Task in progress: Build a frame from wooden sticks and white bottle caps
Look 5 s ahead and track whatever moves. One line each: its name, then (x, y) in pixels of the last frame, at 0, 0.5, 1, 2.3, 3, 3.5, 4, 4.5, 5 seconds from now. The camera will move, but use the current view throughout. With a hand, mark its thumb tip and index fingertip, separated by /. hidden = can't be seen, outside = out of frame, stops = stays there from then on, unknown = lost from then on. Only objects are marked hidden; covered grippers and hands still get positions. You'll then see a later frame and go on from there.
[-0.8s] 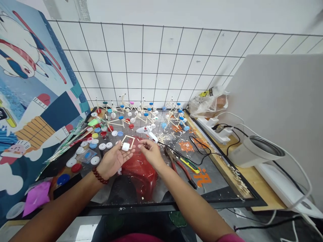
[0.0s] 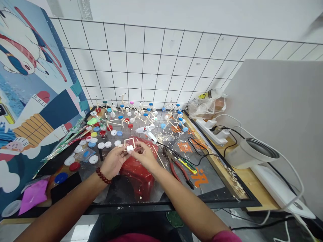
square wooden stick frame with white bottle caps: (130, 145) (130, 147) (129, 154) (129, 155) (132, 157) stops
left hand: (127, 147)/(127, 144) (116, 137)/(114, 139) (127, 150)/(127, 149) (127, 151)/(126, 153) (130, 154)/(129, 156) (130, 154)/(129, 157) (130, 154)/(129, 158) (130, 154)/(130, 155) (131, 153)/(130, 155)
right hand: (129, 152)/(132, 146) (131, 155)/(131, 150) (132, 160)/(130, 156) (131, 157)/(130, 152) (134, 152)/(132, 153) (134, 152)/(133, 154) (134, 151)/(132, 154) (132, 155)/(132, 149) (136, 152)/(134, 153)

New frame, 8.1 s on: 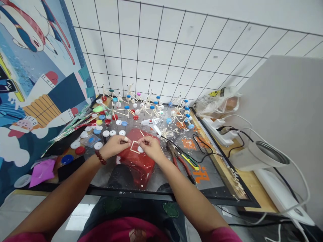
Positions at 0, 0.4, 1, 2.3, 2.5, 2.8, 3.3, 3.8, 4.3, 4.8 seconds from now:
square wooden stick frame with white bottle caps: (137, 147) (137, 147) (137, 147) (138, 136) (139, 134) (136, 134) (133, 141) (133, 143) (132, 144) (132, 141)
left hand: (132, 144)/(132, 145) (132, 148)/(131, 151) (131, 151)/(129, 151) (125, 132)/(124, 131) (136, 135)/(135, 131) (135, 134)/(135, 132) (136, 137)/(136, 138) (136, 138)/(136, 138) (137, 139)/(136, 140) (129, 129)/(133, 131)
right hand: (139, 142)/(138, 144) (139, 142)/(138, 144) (139, 142)/(138, 145) (143, 134)/(144, 137) (143, 134)/(144, 136) (142, 135)/(143, 138) (139, 138)/(140, 140) (138, 139)/(140, 142) (138, 141)/(139, 143) (141, 136)/(139, 138)

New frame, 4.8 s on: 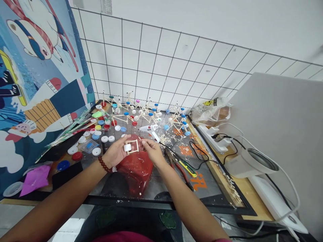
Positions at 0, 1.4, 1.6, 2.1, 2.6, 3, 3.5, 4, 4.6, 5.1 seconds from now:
square wooden stick frame with white bottle caps: (131, 147) (138, 144) (137, 143) (135, 142) (132, 142) (131, 143) (132, 141) (134, 143) stops
left hand: (129, 135)/(133, 137) (141, 150)/(140, 140) (139, 148)/(140, 143) (137, 145)/(137, 141) (138, 146)/(135, 143) (139, 147)/(134, 145) (136, 144)/(134, 142) (138, 143)/(139, 142) (128, 134)/(135, 139) (121, 133)/(118, 133)

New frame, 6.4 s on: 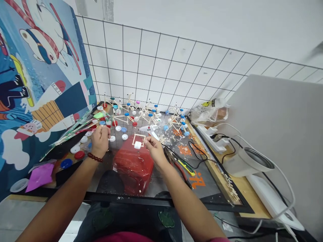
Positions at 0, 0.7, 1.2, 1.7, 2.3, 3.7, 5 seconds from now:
square wooden stick frame with white bottle caps: (139, 141) (144, 138) (143, 138) (136, 140) (137, 140) (136, 144) (136, 148)
left hand: (108, 127)/(110, 134) (122, 132)/(118, 137) (126, 135)/(123, 131) (138, 146)/(137, 140) (136, 144)/(136, 138) (132, 138)/(131, 139) (133, 139)/(136, 142)

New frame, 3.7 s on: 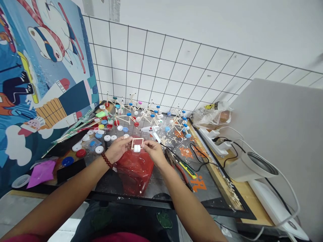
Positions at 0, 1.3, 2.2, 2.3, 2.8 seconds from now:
left hand: (133, 138)/(133, 139) (135, 139)/(138, 142) (134, 139)/(134, 140) (134, 139)/(134, 140) (139, 147)/(139, 143)
right hand: (141, 145)/(143, 148) (141, 143)/(141, 146) (139, 145)/(138, 143) (140, 144)/(138, 143) (144, 141)/(142, 142)

